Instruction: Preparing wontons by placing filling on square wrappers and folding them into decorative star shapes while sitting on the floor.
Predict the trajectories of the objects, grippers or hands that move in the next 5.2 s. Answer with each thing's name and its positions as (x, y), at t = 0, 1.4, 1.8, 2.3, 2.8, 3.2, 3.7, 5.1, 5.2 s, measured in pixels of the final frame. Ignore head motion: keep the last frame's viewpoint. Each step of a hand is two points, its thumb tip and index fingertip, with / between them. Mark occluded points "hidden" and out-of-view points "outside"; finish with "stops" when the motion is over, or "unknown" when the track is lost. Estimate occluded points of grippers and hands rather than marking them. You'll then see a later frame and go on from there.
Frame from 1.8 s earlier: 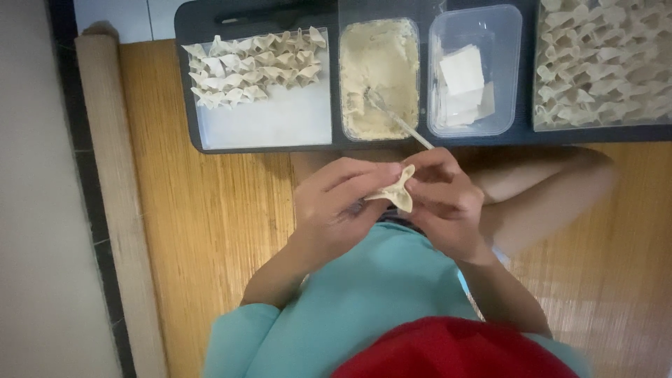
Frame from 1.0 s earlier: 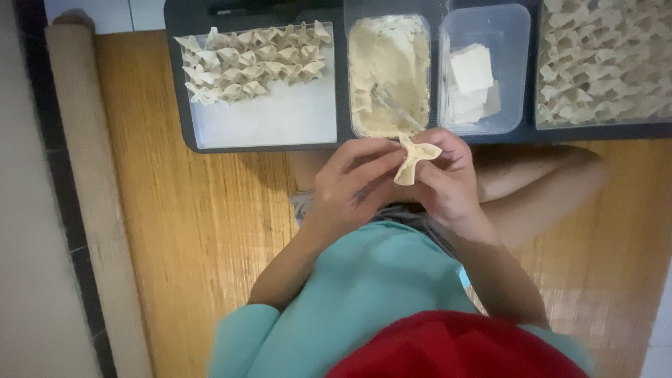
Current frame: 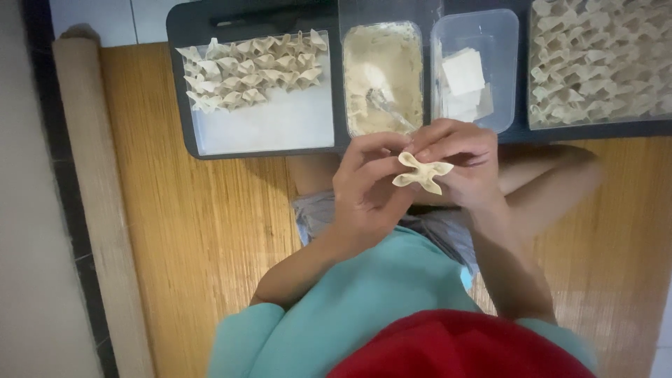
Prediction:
star-folded wonton: (423, 172) (408, 165) (389, 150) (408, 161) (404, 169) (399, 173) (389, 152) (367, 148) (371, 147)
left hand: (424, 177)/(419, 164) (393, 170)/(360, 160) (379, 158)/(340, 156) (402, 175)/(369, 145) (398, 173)/(370, 148) (394, 173)/(362, 150) (373, 168)/(345, 150) (361, 155)/(331, 143) (364, 156)/(332, 143)
right hand: (421, 174)/(422, 158) (410, 160)/(414, 154) (397, 172)/(411, 154) (405, 161)/(411, 152) (403, 165)/(409, 160) (404, 166)/(407, 162) (382, 163)/(393, 152) (370, 179)/(386, 154) (370, 173)/(383, 153)

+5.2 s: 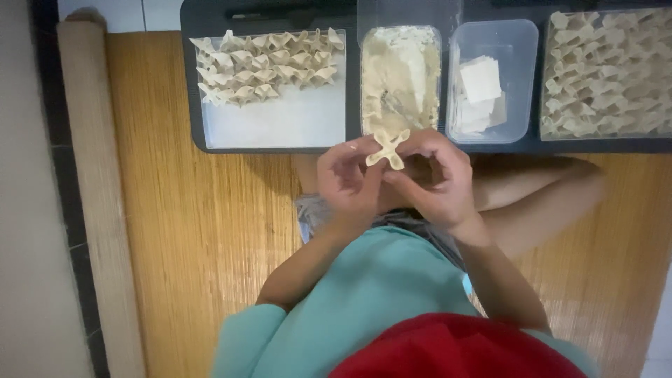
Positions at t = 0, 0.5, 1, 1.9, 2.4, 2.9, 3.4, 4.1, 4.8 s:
star-folded wonton: (387, 149) (403, 163) (401, 167) (401, 155) (405, 166) (365, 161) (313, 147) (269, 92) (269, 94)
left hand: (380, 158)/(351, 143) (395, 169)/(365, 138) (396, 170)/(365, 143) (381, 169)/(355, 150) (399, 170)/(377, 146) (361, 165)/(338, 150) (313, 153)/(290, 143) (269, 239)/(246, 218) (232, 237)/(188, 225)
right hand: (385, 175)/(399, 156) (401, 162)/(406, 155) (401, 164)/(406, 159) (402, 161)/(410, 152) (407, 166)/(409, 161) (376, 165)/(375, 153) (328, 144)/(318, 137) (281, 88)/(278, 85) (285, 94)/(285, 91)

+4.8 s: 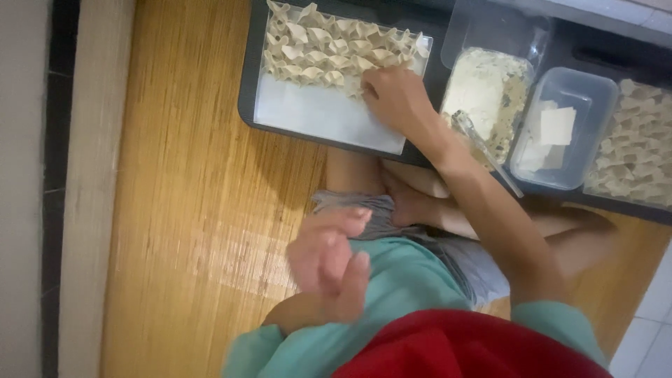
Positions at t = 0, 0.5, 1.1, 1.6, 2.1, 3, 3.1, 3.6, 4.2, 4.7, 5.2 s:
star-folded wonton: (356, 87) (365, 88) (377, 87) stops
square wonton wrapper: (556, 126) (556, 126) (556, 126) (556, 126) (556, 126) (566, 140) (567, 135) (558, 115) (546, 115) (553, 126) (475, 144)
left hand: (364, 255)/(335, 238) (344, 245)/(319, 237) (381, 165)/(383, 142) (391, 117)/(377, 89) (394, 120)/(384, 89) (488, 247)/(500, 220) (507, 253)/(521, 220) (532, 133)/(543, 102) (496, 109)/(502, 84) (502, 111)/(510, 87) (506, 161)/(497, 168)
right hand: (371, 91)/(370, 88) (386, 89)/(383, 77) (561, 174)/(572, 161) (630, 217)/(647, 213) (630, 219)/(644, 214) (580, 156)/(593, 148) (586, 149)/(601, 135) (577, 130)/(598, 112) (564, 117)/(586, 106) (625, 121)/(607, 124) (552, 151)/(546, 154)

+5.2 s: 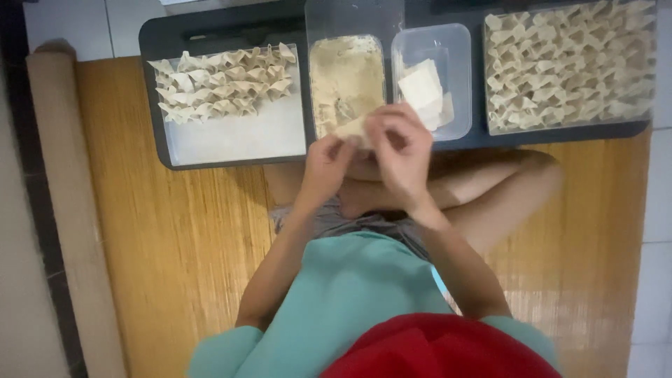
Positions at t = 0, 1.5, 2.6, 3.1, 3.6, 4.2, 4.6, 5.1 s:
square wonton wrapper: (355, 130) (308, 145) (298, 141) (295, 140) (291, 142) (294, 140) (298, 134) (320, 138)
metal fork: (349, 113) (349, 135) (415, 125) (376, 116) (365, 113) (408, 99) (430, 116) (374, 148)
left hand: (356, 140)/(357, 149) (292, 154)/(294, 131) (295, 158)/(283, 124) (289, 151)/(278, 123) (283, 152)/(273, 125) (287, 154)/(279, 123) (288, 150)/(288, 118) (292, 140)/(306, 120)
right hand: (369, 121)/(364, 125) (350, 139)/(346, 136) (445, 128)/(429, 123) (391, 111)/(380, 123) (388, 103)/(375, 114) (450, 101)/(435, 110) (469, 139)/(457, 134) (420, 158)/(405, 166)

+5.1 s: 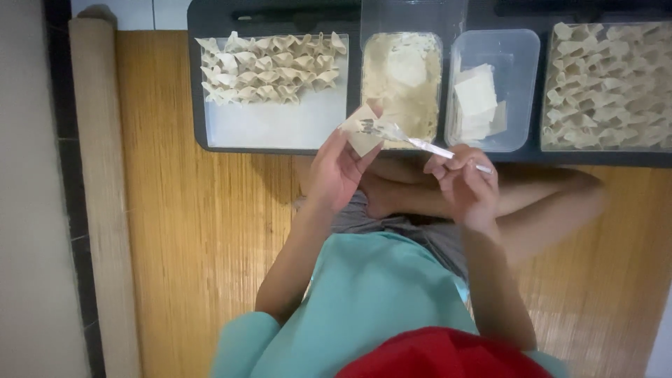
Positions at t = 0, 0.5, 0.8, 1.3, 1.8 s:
square wonton wrapper: (363, 129) (363, 137) (359, 137) (348, 132) (355, 131)
metal fork: (425, 146) (421, 154) (421, 154) (441, 152) (449, 146)
left hand: (341, 128)/(357, 109) (341, 134)/(361, 119) (339, 135)/(357, 120) (327, 132)/(343, 115) (336, 135)/(350, 113)
right hand: (473, 162)/(455, 168) (462, 170)/(450, 180) (465, 171)/(453, 179) (490, 169)/(478, 178) (505, 172)/(491, 167)

